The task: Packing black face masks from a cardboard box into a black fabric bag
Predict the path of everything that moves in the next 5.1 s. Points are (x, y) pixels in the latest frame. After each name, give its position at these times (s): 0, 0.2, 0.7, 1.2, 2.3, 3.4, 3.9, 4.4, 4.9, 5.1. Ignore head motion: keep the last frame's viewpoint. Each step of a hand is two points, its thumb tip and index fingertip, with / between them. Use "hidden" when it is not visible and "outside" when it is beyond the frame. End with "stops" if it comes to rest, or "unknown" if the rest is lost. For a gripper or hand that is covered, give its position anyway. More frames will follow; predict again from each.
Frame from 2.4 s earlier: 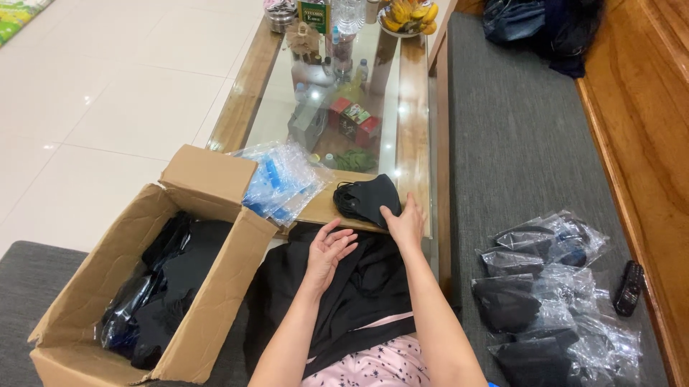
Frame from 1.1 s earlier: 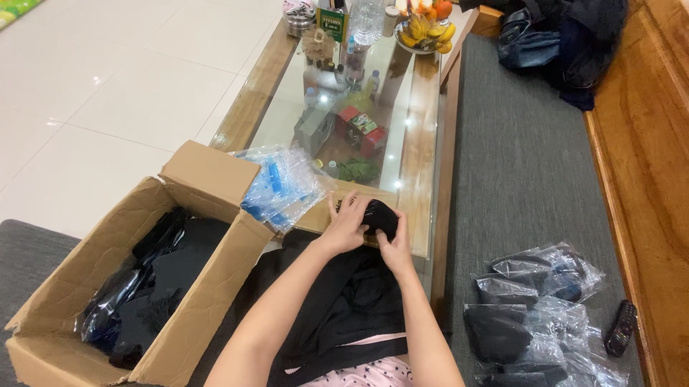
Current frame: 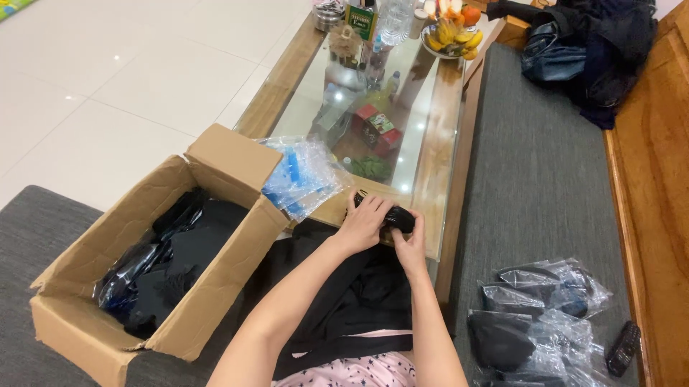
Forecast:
stack of black face masks: (394, 217) (394, 218) (375, 235) (367, 242) (390, 215) (337, 204) (351, 207) (423, 237) (397, 239) (395, 238)
clear plastic bag with blue print: hidden hidden hidden hidden (305, 173) (322, 164) (335, 154) (367, 209) (366, 204) (371, 197)
left hand: (380, 224)/(392, 206) (375, 223)/(391, 204) (377, 238)/(362, 210) (359, 230)/(364, 227) (310, 179)/(308, 181) (311, 166)/(316, 158) (329, 169)/(339, 153) (380, 232)/(377, 220) (373, 219)/(373, 218) (373, 222)/(373, 221)
right hand: (394, 229)/(405, 211) (394, 227)/(401, 215) (375, 245)/(382, 229) (365, 250)/(374, 237) (391, 215)/(398, 217) (337, 203)/(343, 206) (350, 206)/(355, 208) (422, 240)/(432, 238) (395, 239)/(408, 237) (395, 239)/(402, 235)

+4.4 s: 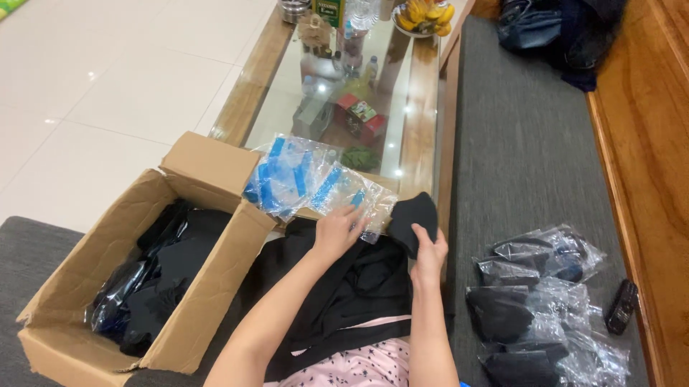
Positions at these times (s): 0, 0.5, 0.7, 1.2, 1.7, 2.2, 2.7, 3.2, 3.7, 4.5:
stack of black face masks: (412, 220) (387, 225) (385, 225) (384, 224) (373, 225) (371, 229) (344, 223) (397, 203) (438, 214) (585, 293)
clear plastic bag with blue print: (353, 199) (352, 194) (355, 187) (367, 195) (353, 212) (373, 227) (351, 220) (395, 199) (435, 211) (590, 294)
left hand: (368, 221)/(365, 209) (361, 209)/(361, 207) (360, 212)/(360, 210) (361, 224)/(346, 207) (364, 233)/(360, 223) (342, 234)/(344, 219) (337, 220)/(334, 209) (338, 236)/(342, 214) stops
right hand: (412, 224)/(422, 221) (385, 226)/(398, 222) (384, 226)/(392, 221) (384, 221)/(392, 218) (394, 213)/(386, 217) (370, 237)/(381, 212) (365, 234)/(423, 204) (397, 217)/(415, 204) (445, 225)/(462, 219) (590, 300)/(603, 316)

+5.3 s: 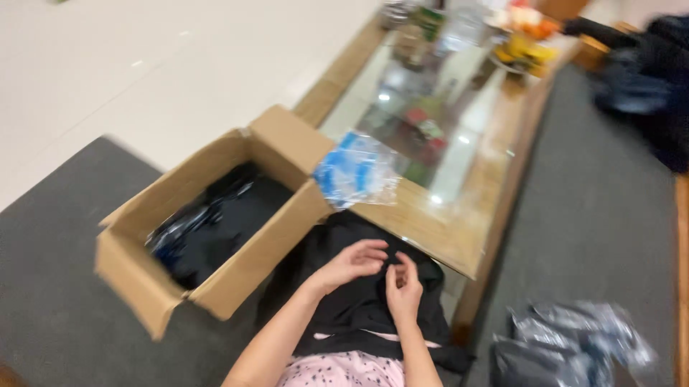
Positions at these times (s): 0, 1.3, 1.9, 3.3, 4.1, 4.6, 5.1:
stack of black face masks: hidden hidden (226, 171) (432, 215) (394, 218) (389, 215) (386, 215)
left hand: (378, 268)/(385, 245) (255, 205)/(227, 190) (236, 170)/(216, 169) (424, 220)/(431, 195) (398, 231)/(386, 217) (393, 229)/(385, 215) (391, 229)/(384, 215)
right hand: (392, 267)/(397, 254) (392, 261)/(390, 255) (394, 262)/(390, 255) (433, 226)/(441, 214) (407, 236)/(429, 220) (404, 236)/(420, 219) (401, 237)/(414, 221)

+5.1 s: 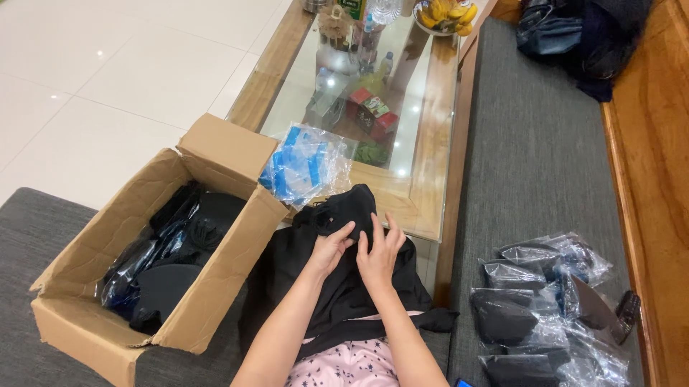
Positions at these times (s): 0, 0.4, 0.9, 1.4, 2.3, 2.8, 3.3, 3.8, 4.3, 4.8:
black face mask: hidden hidden hidden hidden hidden hidden (367, 202) (400, 195) (403, 206) (403, 206)
right hand: (364, 233)/(373, 215) (359, 231)/(368, 216) (398, 210)/(402, 213) (405, 219)/(425, 204) (405, 218)/(414, 211) (370, 202)/(371, 189) (366, 223)/(370, 217) (406, 217)/(408, 217) (410, 222)/(419, 223) (409, 225)/(415, 217)

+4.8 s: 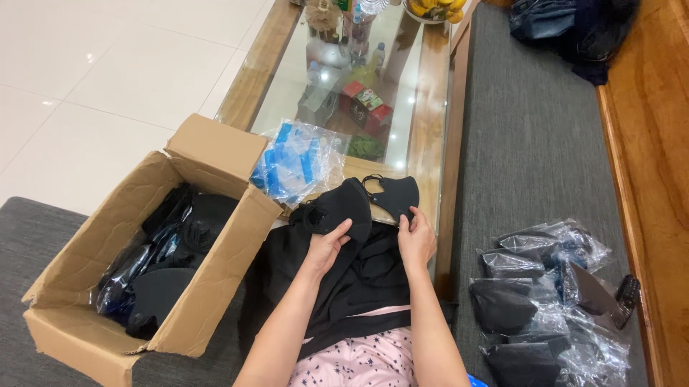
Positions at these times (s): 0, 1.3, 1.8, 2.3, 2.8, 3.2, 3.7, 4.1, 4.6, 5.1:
black face mask: hidden hidden (357, 197) (399, 192) stops
right hand: (405, 216)/(411, 209) (356, 212)/(359, 206) (366, 221)/(367, 215) (407, 212)/(406, 211) (408, 216)/(420, 208) (408, 216)/(412, 208) (396, 209)/(397, 200) (358, 203)/(360, 186) (356, 225)/(357, 216) (381, 212)/(384, 206)

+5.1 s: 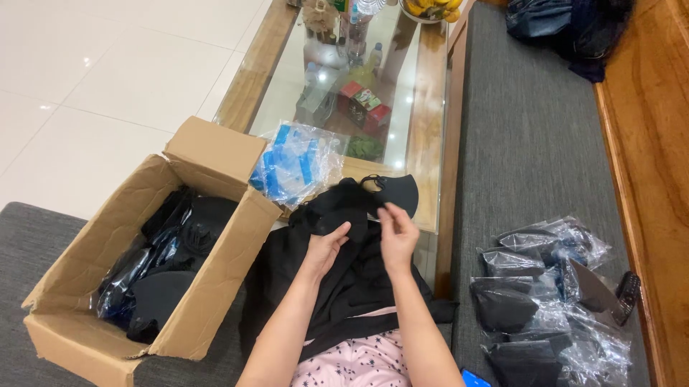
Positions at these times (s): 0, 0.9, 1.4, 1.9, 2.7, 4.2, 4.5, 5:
black face mask: (361, 198) (397, 195) (395, 194) (395, 195) (401, 193) hidden hidden hidden
right hand: (381, 211)/(384, 204) (407, 213)/(417, 203) (403, 211)/(408, 203) (404, 211)/(410, 202) (355, 204)/(356, 194) (404, 209)/(408, 207) (406, 211)/(414, 206) (407, 209)/(413, 202)

